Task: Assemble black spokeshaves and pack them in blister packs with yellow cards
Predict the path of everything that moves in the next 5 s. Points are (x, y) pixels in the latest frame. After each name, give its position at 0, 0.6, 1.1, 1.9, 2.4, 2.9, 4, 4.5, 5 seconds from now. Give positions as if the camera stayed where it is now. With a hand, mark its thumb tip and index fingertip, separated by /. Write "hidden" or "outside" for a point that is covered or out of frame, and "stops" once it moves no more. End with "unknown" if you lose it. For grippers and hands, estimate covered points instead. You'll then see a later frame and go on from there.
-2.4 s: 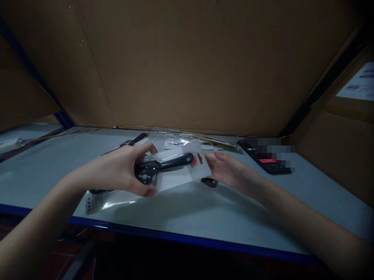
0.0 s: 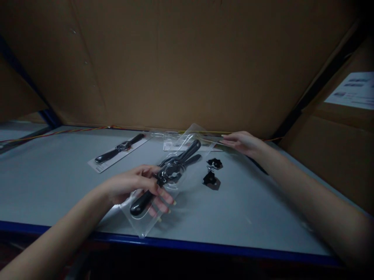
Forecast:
black spokeshave: (168, 174) (182, 177) (219, 153) (202, 160) (187, 159) (191, 167) (186, 165) (188, 167) (189, 167)
clear plastic blister shell: (169, 177) (183, 180) (177, 124) (185, 135) (176, 138) stops
black cap iron with blade: (173, 177) (187, 181) (222, 154) (204, 162) (190, 165) hidden (191, 170) (192, 172) (193, 172)
left hand: (161, 195)/(167, 184) (172, 200)/(184, 182) (173, 131)/(172, 118) (185, 136)/(184, 131) (189, 172)/(185, 170) (191, 178)/(197, 173) (192, 176)/(191, 173) (192, 178)/(191, 174) (194, 179)/(192, 175)
right hand: (223, 138)/(228, 132) (210, 145)/(202, 155) (248, 132)/(244, 140) (230, 139)/(221, 148) (213, 148)/(218, 143) (193, 176)/(198, 185) (208, 175)/(199, 172) (209, 177)/(197, 175) (209, 177)/(197, 179)

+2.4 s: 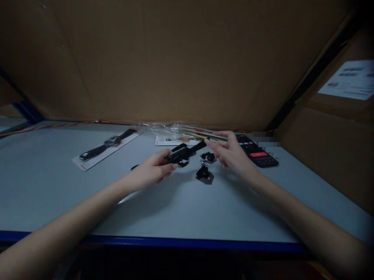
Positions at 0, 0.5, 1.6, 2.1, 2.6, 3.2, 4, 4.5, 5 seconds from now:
black spokeshave: (179, 154) (184, 162) (179, 161) (180, 162) (182, 163) (183, 163) (183, 163) (182, 166) (182, 177)
black cap iron with blade: (182, 160) hidden (184, 165) (185, 167) (186, 168) (187, 169) (186, 168) hidden hidden
left hand: (181, 167)/(177, 166) (184, 174)/(190, 168) (185, 172)/(183, 168) (184, 173)/(183, 170) (187, 174)/(185, 171) (187, 176)/(185, 173) (186, 175)/(184, 172) (186, 176)/(183, 174) (186, 186)/(186, 177)
right hand: (207, 142)/(212, 137) (186, 171)/(191, 181) (201, 169)/(192, 167) (203, 171)/(190, 170) (203, 172)/(190, 174) (203, 172)/(193, 176) (200, 173)/(193, 172) (194, 174)/(186, 175) (195, 185)/(189, 188)

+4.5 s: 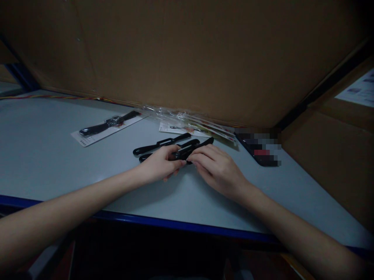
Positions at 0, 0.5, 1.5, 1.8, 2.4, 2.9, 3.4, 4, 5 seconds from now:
black spokeshave: (185, 153) (184, 164) (184, 162) (185, 163) (183, 162) (184, 163) (184, 161) (185, 149) (175, 153)
black cap iron with blade: hidden hidden hidden hidden hidden hidden (189, 166) (192, 154) (218, 162)
small silver thumb screw: hidden hidden hidden hidden (188, 165) (192, 163) (197, 162) hidden hidden
left hand: (188, 164)/(185, 161) (187, 172)/(187, 164) (186, 172)/(186, 167) (185, 174)/(186, 170) (189, 172)/(186, 167) (187, 173)/(187, 165) (188, 171)/(186, 166) (190, 159)/(188, 159) (175, 155)/(168, 157)
right hand: (197, 162)/(188, 162) (197, 172)/(190, 175) (194, 172)/(185, 170) (197, 173)/(185, 169) (197, 169)/(186, 167) (194, 175)/(188, 178) (206, 165)/(198, 167) (199, 155)/(204, 163) (212, 159)/(229, 169)

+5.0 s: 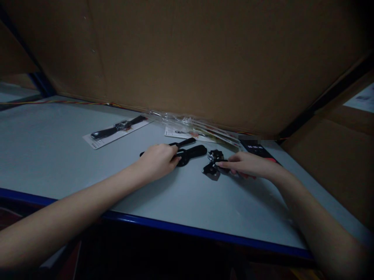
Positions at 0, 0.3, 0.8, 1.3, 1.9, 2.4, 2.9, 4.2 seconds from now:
black spokeshave: (121, 127) (121, 127) (121, 127) (131, 130) (155, 137) (169, 152) (156, 148) (171, 160)
clear plastic blister shell: (120, 129) (120, 129) (120, 129) (131, 133) (155, 141) (172, 152) (162, 149) (176, 158)
printed backing card: (120, 131) (120, 131) (120, 131) (132, 135) (156, 143) (184, 152) (217, 137) (214, 126)
black cap iron with blade: hidden hidden hidden hidden (156, 144) (170, 159) (158, 153) (174, 163)
left hand: (180, 158)/(173, 161) (178, 159)/(171, 155) (139, 126)/(120, 119) unknown
right hand: (216, 163)/(234, 174) (219, 158)/(233, 168) (220, 151)/(231, 161) (218, 151)/(227, 161) (214, 147)/(203, 144) (219, 150)/(218, 147) (258, 123)/(255, 126) (213, 143)/(190, 152)

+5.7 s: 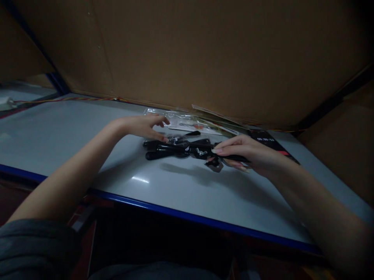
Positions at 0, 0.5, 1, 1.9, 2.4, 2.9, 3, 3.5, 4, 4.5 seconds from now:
black spokeshave: (198, 153) (198, 159) (201, 145) (199, 144) (198, 142) (198, 142) (198, 141) (195, 142) stops
black cap iron with blade: (201, 154) (202, 165) (202, 159) (202, 149) (202, 146) (202, 147) (201, 146) (199, 147) stops
small silver thumb screw: hidden (202, 163) (201, 158) (200, 151) (203, 147) (202, 147) (201, 147) (201, 148) (202, 148) (203, 154)
left hand: (169, 140)/(171, 125) (198, 170)/(199, 167) (202, 157)/(202, 152) (199, 154)/(201, 148) stops
right hand: (214, 152)/(209, 162) (212, 156)/(214, 161) (198, 152)/(208, 166) (215, 155)/(202, 156) (218, 154)/(203, 156) (217, 155)/(203, 156) (219, 153)/(205, 152) (218, 153)/(204, 149) (216, 155)/(204, 154) (205, 158)/(200, 148)

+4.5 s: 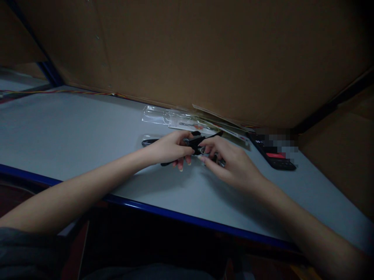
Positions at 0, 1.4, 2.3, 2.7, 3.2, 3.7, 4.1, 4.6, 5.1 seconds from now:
black spokeshave: (195, 144) (192, 142) (200, 139) (202, 140) (199, 141) (195, 139) (192, 142) (190, 157) (184, 177)
clear plastic blister shell: (164, 142) (164, 142) (164, 142) (164, 142) (164, 142) (164, 142) (164, 142) (169, 139) (173, 136)
black cap iron with blade: (198, 149) (196, 152) (206, 146) (210, 146) (212, 154) (228, 161) stops
small silver thumb screw: (203, 155) (212, 155) hidden hidden hidden hidden hidden hidden hidden
left hand: (197, 154)/(199, 148) (193, 153)/(195, 146) (204, 150)/(205, 144) (206, 148)/(207, 149) (201, 147)/(199, 151) (198, 143)/(196, 141) (196, 146)/(191, 144) (188, 161)/(186, 159) (181, 179)/(181, 179)
right hand: (205, 159)/(200, 149) (212, 159)/(214, 161) (203, 151)/(213, 160) (208, 149)/(221, 156) (210, 151)/(220, 161) (224, 152)/(236, 163) (224, 153)/(239, 159) (220, 142)/(212, 137) (215, 143)/(204, 132)

